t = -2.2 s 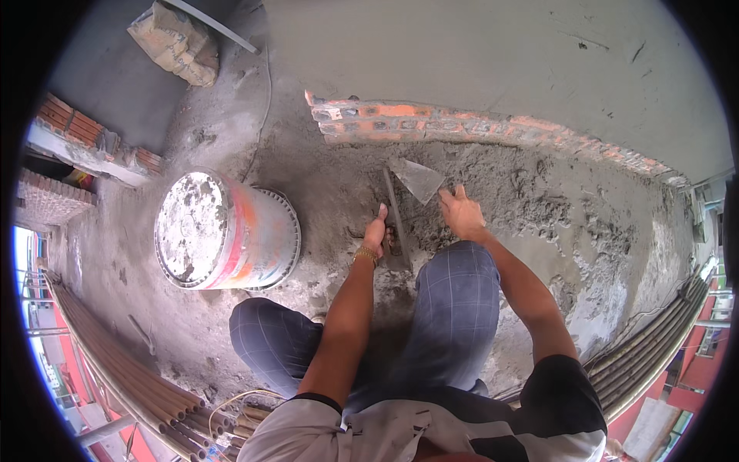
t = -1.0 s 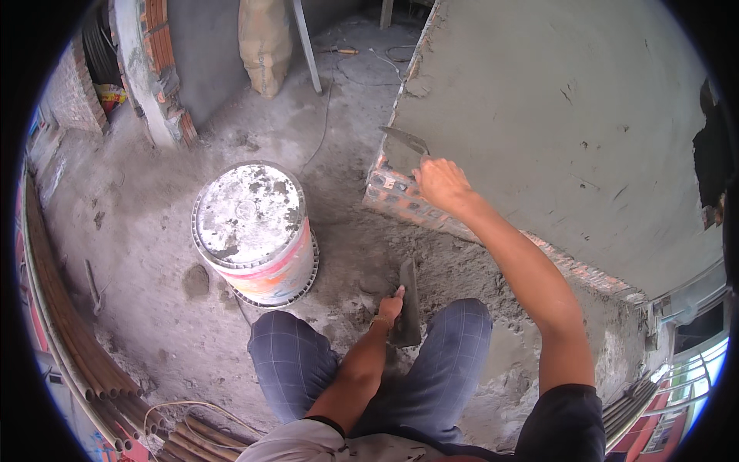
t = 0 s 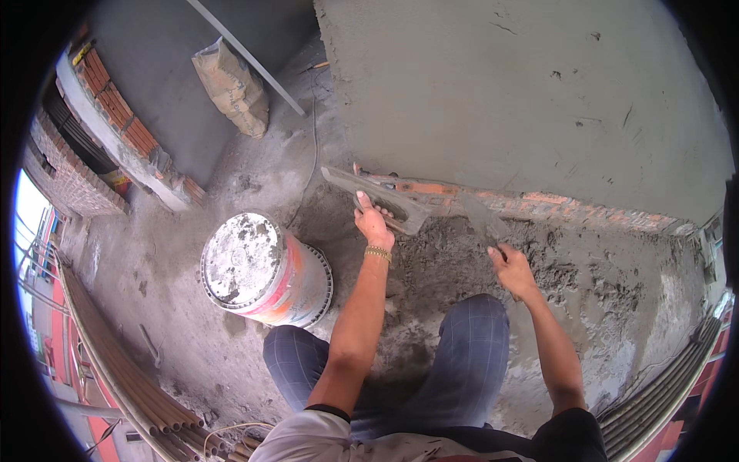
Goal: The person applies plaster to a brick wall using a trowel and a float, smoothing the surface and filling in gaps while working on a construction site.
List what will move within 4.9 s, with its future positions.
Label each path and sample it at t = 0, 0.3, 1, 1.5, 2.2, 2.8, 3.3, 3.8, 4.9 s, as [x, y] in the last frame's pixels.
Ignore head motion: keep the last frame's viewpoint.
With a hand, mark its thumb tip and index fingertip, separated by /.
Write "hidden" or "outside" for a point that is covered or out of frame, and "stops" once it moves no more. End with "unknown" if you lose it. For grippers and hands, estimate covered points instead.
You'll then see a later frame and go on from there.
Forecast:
pointed steel trowel with wooden handle: [482, 222] [493, 306] [480, 299] [506, 273] [515, 212] [526, 251] [503, 218] [402, 84] [518, 31]
rectangular plastering float: [376, 199] [364, 130] [385, 100] [440, 240] [451, 214] [419, 285] [416, 307] [424, 306] [441, 153]
left hand: [360, 192]/[369, 198] [348, 124]/[353, 139] [398, 108]/[378, 119] [423, 231]/[435, 239] [451, 229]/[439, 214] [410, 266]/[401, 282] [427, 309]/[410, 306] [436, 309]/[421, 307] [444, 174]/[435, 159]
right hand: [492, 252]/[496, 259] [495, 329]/[493, 332] [494, 331]/[492, 335] [522, 298]/[526, 287] [540, 231]/[548, 218] [520, 266]/[524, 259] [514, 244]/[517, 231] [424, 116]/[436, 110] [533, 61]/[530, 68]

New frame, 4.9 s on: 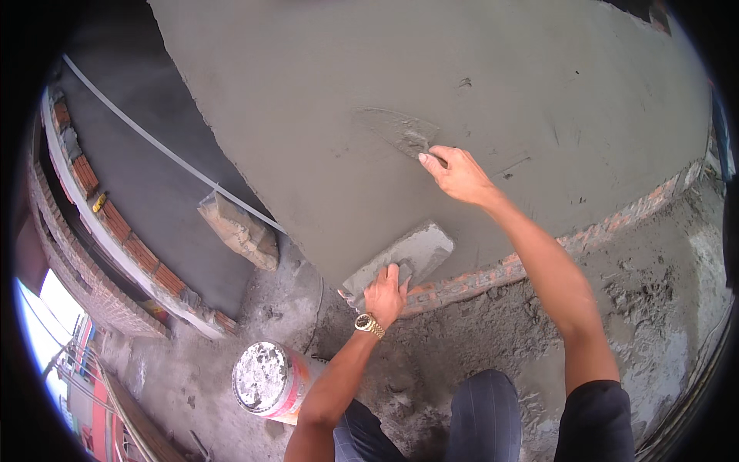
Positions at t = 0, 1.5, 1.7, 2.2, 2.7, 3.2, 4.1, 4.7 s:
pointed steel trowel with wooden handle: [403, 132] [502, 287] [499, 294] [507, 312] [502, 323] [528, 340] [542, 342] [520, 317]
rectangular plastering float: [398, 264] [282, 137] [243, 167] [367, 251] [272, 120] [422, 263] [360, 311] [443, 341]
left hand: [407, 281]/[394, 273] [283, 141]/[268, 127] [241, 148]/[215, 152] [355, 270]/[358, 254] [268, 115]/[253, 129] [419, 275]/[423, 265] [360, 319]/[364, 311] [443, 328]/[445, 338]
right hand: [422, 156]/[434, 157] [511, 316]/[505, 325] [506, 321]/[499, 330] [509, 337]/[507, 346] [501, 346]/[498, 355] [527, 364]/[521, 378] [542, 361]/[539, 375] [522, 325]/[515, 335]

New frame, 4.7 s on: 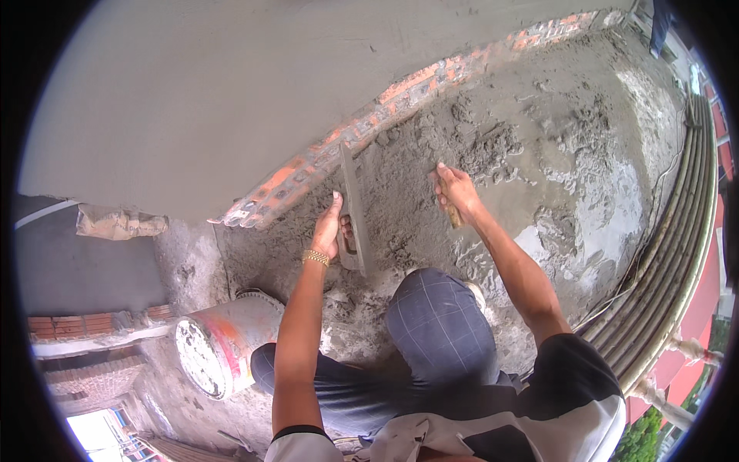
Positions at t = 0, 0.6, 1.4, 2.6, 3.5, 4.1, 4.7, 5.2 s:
pointed steel trowel with wooden handle: [438, 156] [381, 124] [385, 49] [395, 41] [371, 94] [475, 31] [428, 39] [436, 48]
rectangular plastering float: [353, 210] [387, 159] [380, 274] [394, 262] [368, 251] stops
left hand: [345, 195]/[355, 205] [371, 144]/[391, 136] [381, 272]/[398, 264] [388, 268]/[408, 261] [382, 248]/[357, 246] [382, 252]/[361, 254] stops
right hand: [444, 166]/[438, 179] [427, 130]/[429, 112] [420, 54]/[420, 38] [431, 37]/[435, 24] [407, 113]/[408, 99] [476, 60]/[480, 59] [443, 60]/[450, 55] [447, 68]/[435, 87]

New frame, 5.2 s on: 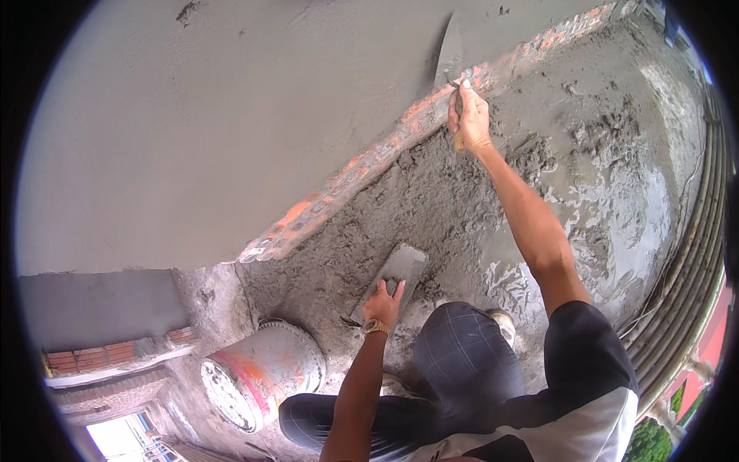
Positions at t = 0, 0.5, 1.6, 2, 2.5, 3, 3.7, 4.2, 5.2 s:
pointed steel trowel with wooden handle: [450, 58] [322, 184] [492, 189] [456, 226] [505, 25] [507, 14] [322, 40] [456, 263] outside
rectangular plastering float: [390, 286] [390, 287] [424, 244] [436, 246] [403, 280] [405, 280] [408, 279] [398, 286] [412, 280]
left hand: [403, 283]/[383, 289] [403, 284]/[383, 288] [410, 223]/[420, 241] [420, 224]/[425, 241] [413, 283]/[389, 284] [416, 282]/[393, 283] [417, 281]/[394, 277] [377, 268]/[393, 288] [405, 263]/[394, 277]
right hand: [465, 82]/[452, 105] [353, 188]/[364, 199] [504, 201]/[507, 219] [463, 235]/[454, 253] [503, 48]/[483, 59] [506, 35]/[484, 46] [325, 88]/[347, 97] [471, 273]/[472, 290] [351, 35]/[359, 64]

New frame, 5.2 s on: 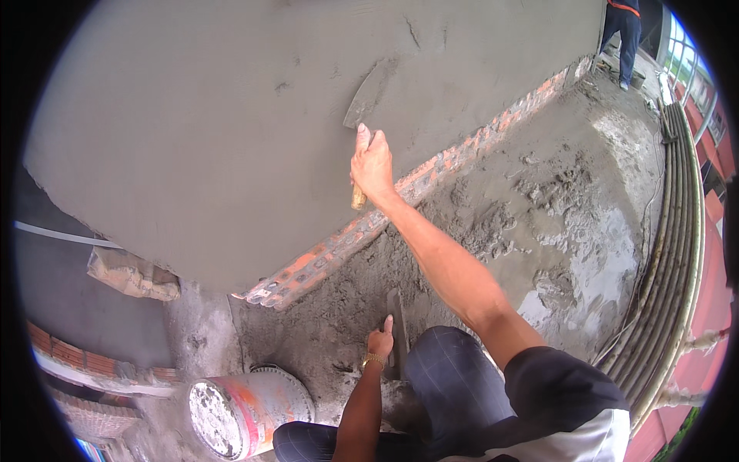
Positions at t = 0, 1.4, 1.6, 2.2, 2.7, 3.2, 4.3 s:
pointed steel trowel with wooden handle: [368, 97] [445, 284] [432, 298] [412, 57] [340, 104] [437, 46] [452, 154]
rectangular plastering float: [397, 333] [408, 310] [418, 309] [415, 310] [411, 313] [410, 321] [409, 330]
left hand: [391, 315]/[381, 333] [392, 290]/[403, 315] [406, 290]/[411, 315] [411, 310]/[399, 324] [405, 313]/[393, 326] [404, 311]/[396, 326] [402, 312]/[399, 330]
right hand: [361, 127]/[363, 148] [452, 296]/[454, 311] [443, 306]/[444, 322] [412, 78]/[403, 98] [360, 123]/[374, 127] [441, 72]/[450, 80] [456, 177]/[458, 191]

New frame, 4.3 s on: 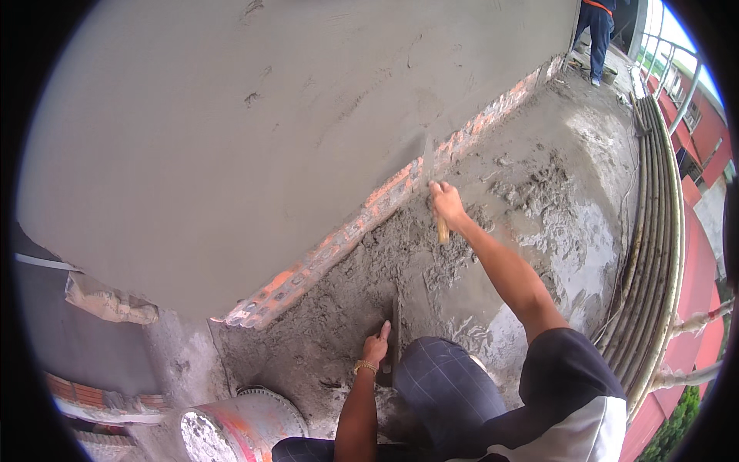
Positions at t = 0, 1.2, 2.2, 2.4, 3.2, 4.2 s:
pointed steel trowel with wooden handle: [428, 159] [358, 77] [396, 333] [399, 316] [274, 125] [410, 352]
left hand: [385, 323]/[384, 341] [382, 322]/[379, 339] [369, 323]/[385, 342] [378, 324]/[383, 338] [380, 323]/[381, 339] [375, 333]/[387, 349]
right hand: [433, 183]/[436, 197] [369, 97]/[374, 115] [411, 338]/[417, 344] [411, 325]/[418, 334] [298, 136]/[318, 151] [420, 354]/[426, 363]

